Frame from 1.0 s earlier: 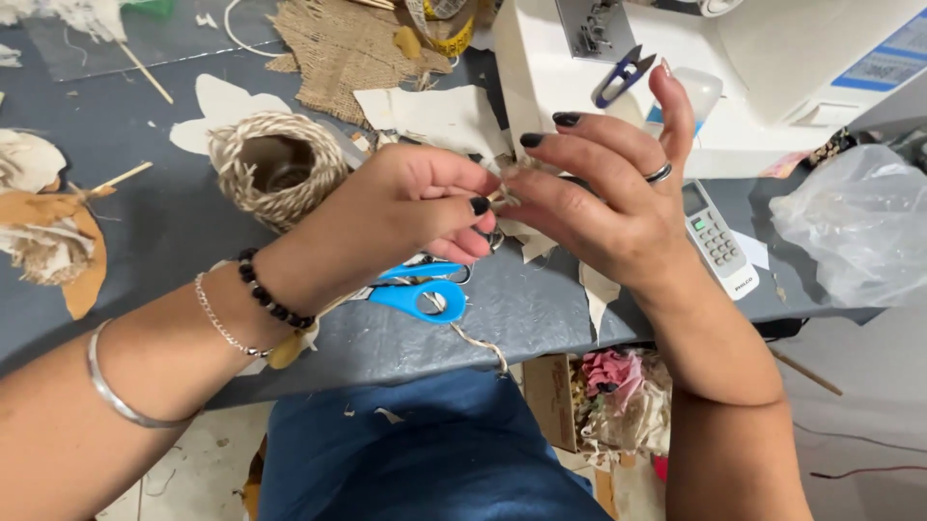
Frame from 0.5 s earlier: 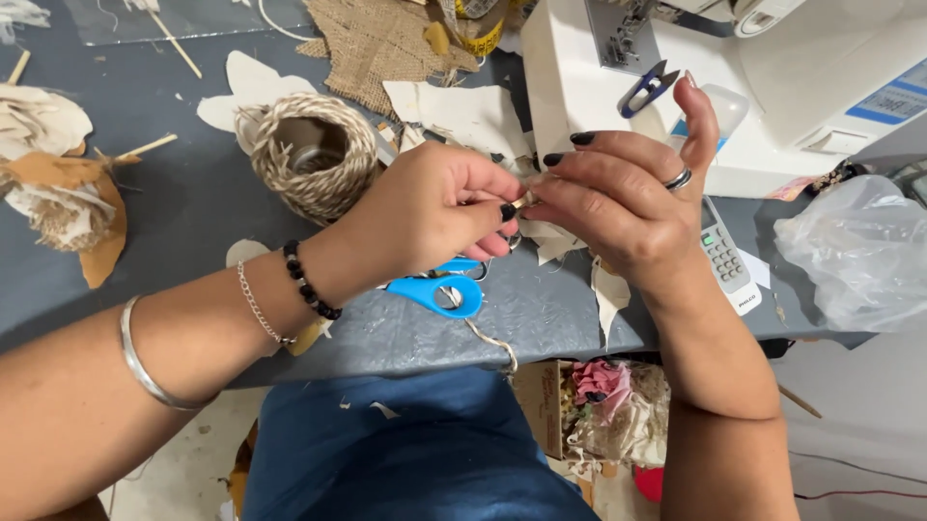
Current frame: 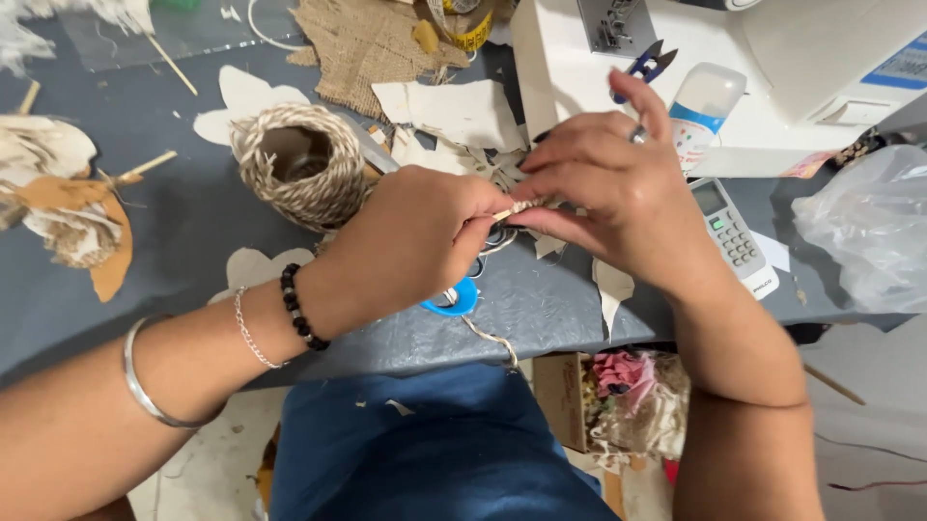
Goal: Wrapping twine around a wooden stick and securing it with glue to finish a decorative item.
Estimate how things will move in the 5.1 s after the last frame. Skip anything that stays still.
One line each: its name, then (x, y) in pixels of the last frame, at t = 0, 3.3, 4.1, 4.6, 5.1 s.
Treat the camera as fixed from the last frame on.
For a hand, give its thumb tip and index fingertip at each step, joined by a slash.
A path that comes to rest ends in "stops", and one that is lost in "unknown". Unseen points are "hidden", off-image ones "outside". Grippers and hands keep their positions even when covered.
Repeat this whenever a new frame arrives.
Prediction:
wooden stick with twine-wrapped white bud and yellow tip: (503, 214) (372, 297) (382, 298) (380, 288) (455, 183)
clear glue bottle with blue and white label: (701, 116) (734, 232) (765, 205) hidden hidden
small pointed cream fabric scrap: (613, 289) (613, 289) (675, 256) hidden hidden
left hand: (494, 217)/(486, 238) (420, 284)/(446, 274) (419, 288)/(446, 276) (456, 281)/(475, 272) (559, 188)/(562, 185)
right hand: (508, 220)/(520, 190) (694, 221)/(746, 176) (702, 205)/(774, 169) unknown

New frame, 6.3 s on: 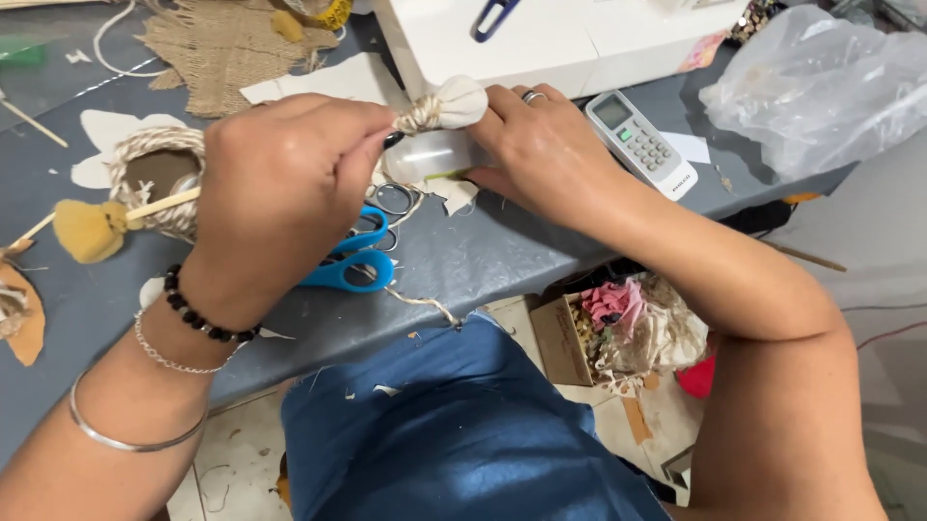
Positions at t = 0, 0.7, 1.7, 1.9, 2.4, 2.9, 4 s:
wooden stick with twine-wrapped white bud and yellow tip: (275, 165) (296, 177) (291, 161) (291, 165) (285, 168) (291, 168) (278, 166)
clear glue bottle with blue and white label: (432, 155) (472, 181) (608, 83) (595, 77) (587, 70) (577, 79) (590, 60)
left hand: (376, 131)/(390, 125) (387, 137)/(395, 133) (363, 114)/(374, 113) (369, 121)/(378, 117) (373, 127)/(383, 123) (377, 130)/(388, 123) (378, 130)/(379, 129)
right hand: (471, 176)/(476, 116) (509, 219)/(504, 146) (600, 101)/(619, 63) (586, 93)/(605, 55) (577, 104)/(602, 36) (575, 111)/(587, 39) (579, 92)/outside

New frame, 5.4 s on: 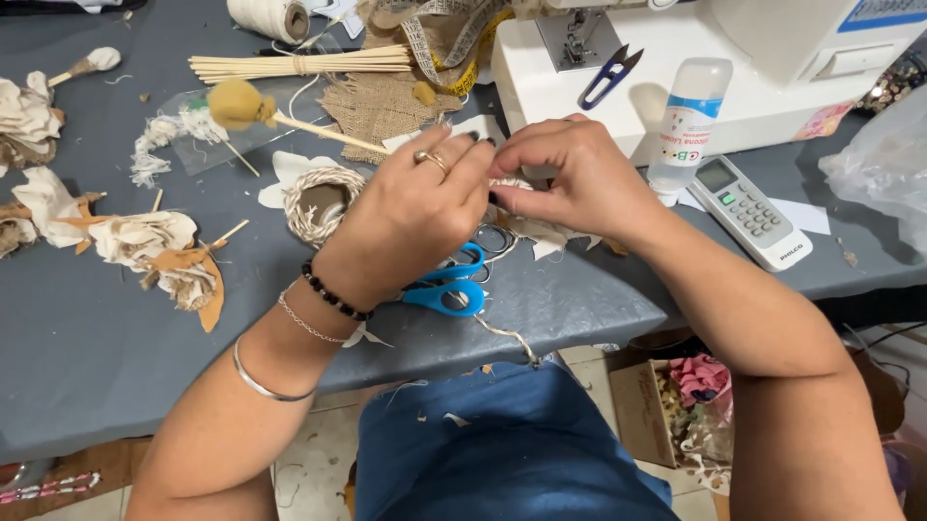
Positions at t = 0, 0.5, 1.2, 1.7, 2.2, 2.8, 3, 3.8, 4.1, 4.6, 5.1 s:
wooden stick with twine-wrapped white bud and yellow tip: (374, 148) (436, 90) (424, 83) (469, 78) (477, 49) (541, 79) (552, 80) (625, 85) (617, 76) (606, 94) (597, 38)
left hand: (475, 172)/(480, 177) (481, 153)/(489, 140) (470, 149)/(471, 147) (465, 138)/(468, 126) (457, 132)/(464, 116) (475, 179)/(484, 179) (477, 174)/(488, 166) (483, 168)/(486, 152) (476, 167)/(486, 151) (470, 167)/(479, 151) (492, 154)/(493, 140)
right hand: (492, 190)/(495, 179) (506, 153)/(501, 147) (486, 154)/(475, 134) (493, 180)/(470, 130) (503, 166)/(472, 122) (493, 155)/(491, 154) (496, 150)/(495, 149) (492, 148)/(498, 147) (493, 142)/(502, 139) (494, 141)/(488, 137) (506, 121)/(511, 119)

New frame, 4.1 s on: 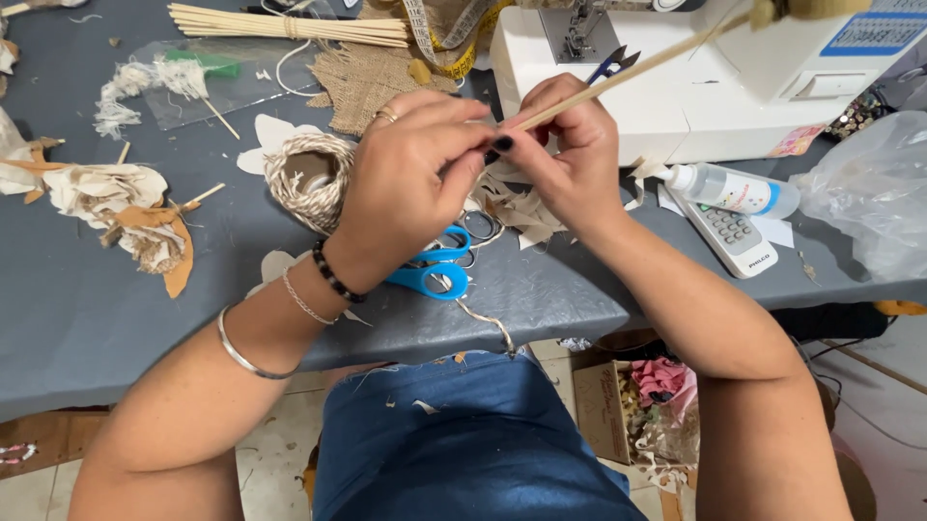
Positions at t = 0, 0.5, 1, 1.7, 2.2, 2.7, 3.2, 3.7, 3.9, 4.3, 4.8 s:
wooden stick with twine-wrapped white bud and yellow tip: (630, 74) (617, 91) (612, 35) (600, 35) (582, 56) (485, 42) (442, 37) (407, 12) (404, 30) (412, 31) (401, 31)
left hand: (483, 151)/(494, 137) (476, 151)/(484, 136) (497, 141)/(499, 128) (526, 148)/(528, 148) (519, 147)/(520, 157) (514, 90)/(505, 107) (478, 97)/(480, 95) (448, 83)/(456, 88) (445, 72)/(449, 84) (447, 75)/(459, 68) (442, 72)/(450, 69)
right hand: (502, 128)/(510, 126) (503, 127)/(495, 123) (516, 108)/(520, 108) (563, 107)/(562, 119) (553, 105)/(567, 127) (578, 110)/(552, 73) (501, 121)/(494, 116) (534, 53)/(538, 58) (558, 80)/(541, 98) (490, 133)/(479, 98) (480, 132)/(478, 88)

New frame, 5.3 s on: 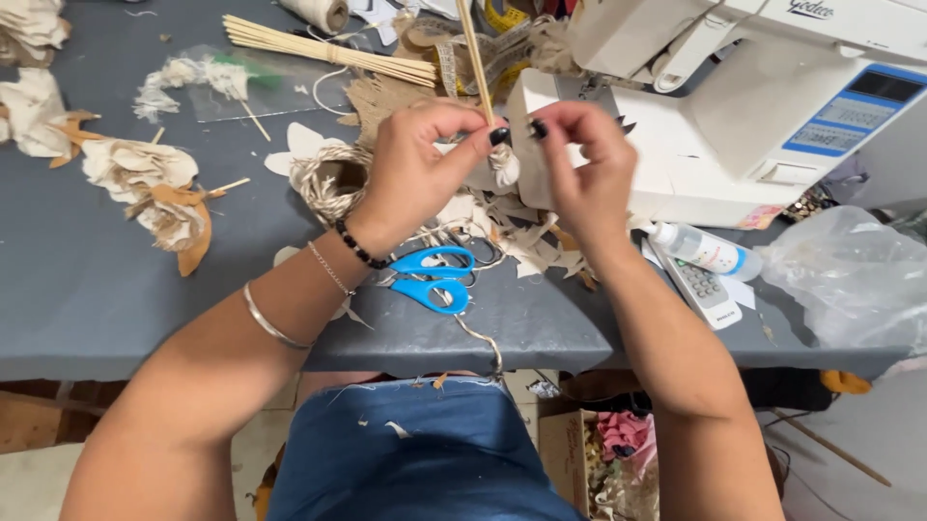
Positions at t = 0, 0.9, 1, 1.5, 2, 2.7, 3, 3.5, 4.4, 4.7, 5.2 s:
wooden stick with twine-wrapped white bud and yellow tip: (478, 69) (460, 61) (449, 62) (479, 61) (484, 57) (537, 57) (493, 63) (472, 64) (517, 64) (511, 58) (498, 64)
left hand: (497, 133)/(498, 141) (497, 121)/(501, 124) (493, 123)/(498, 131) (477, 102)/(498, 134) (499, 123)/(483, 148) (487, 105)/(502, 86) (509, 128)/(514, 109) (504, 142)/(505, 135) (506, 129)/(510, 78) (498, 136)/(506, 115) (504, 147)/(495, 138)
right hand: (546, 122)/(539, 122) (500, 159)/(494, 149) (495, 161)/(498, 146) (511, 149)/(508, 145) (525, 138)/(521, 129) (556, 125)/(535, 128) (526, 148)/(505, 152) (511, 166)/(502, 159) (529, 142)/(510, 133) (517, 143)/(496, 136) (501, 165)/(495, 152)

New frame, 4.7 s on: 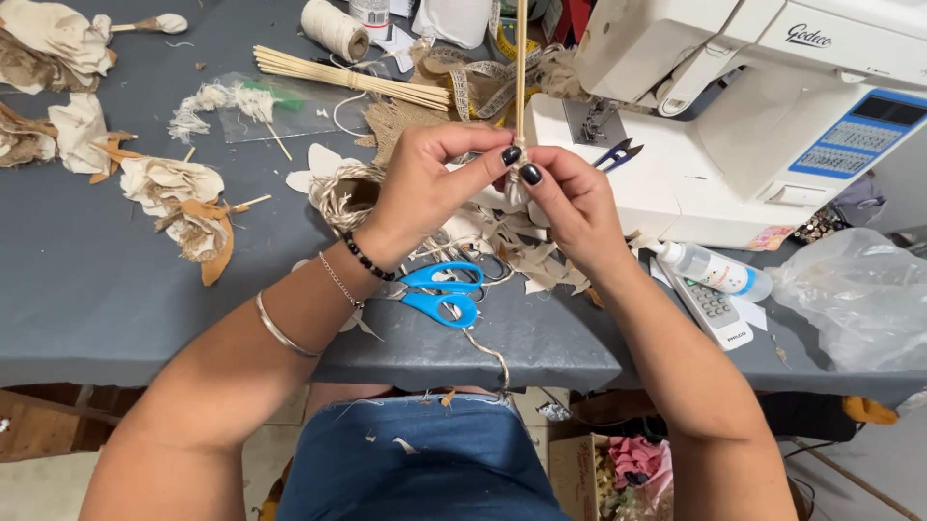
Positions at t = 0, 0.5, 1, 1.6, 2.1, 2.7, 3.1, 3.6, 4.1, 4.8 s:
wooden stick with twine-wrapped white bud and yellow tip: (520, 84) (507, 90) (598, 87) (650, 147) (635, 139) (644, 154) (643, 135) (600, 137) (481, 240) (454, 260)
left hand: (506, 156)/(515, 136) (513, 166)/(504, 158) (535, 200)/(527, 101) (515, 171)/(534, 124) (515, 164)/(526, 134) (518, 175)/(537, 145) (519, 158)/(524, 117) (483, 161)/(450, 61) (404, 248)/(343, 173) (354, 260)/(311, 204)
right hand: (525, 162)/(505, 156) (510, 183)/(505, 171) (535, 163)/(526, 145) (544, 153)/(535, 163) (528, 156)/(525, 157) (532, 163)/(535, 157) (525, 175)/(541, 144) (572, 138)/(563, 125) (517, 240)/(497, 209) (540, 268)/(535, 254)

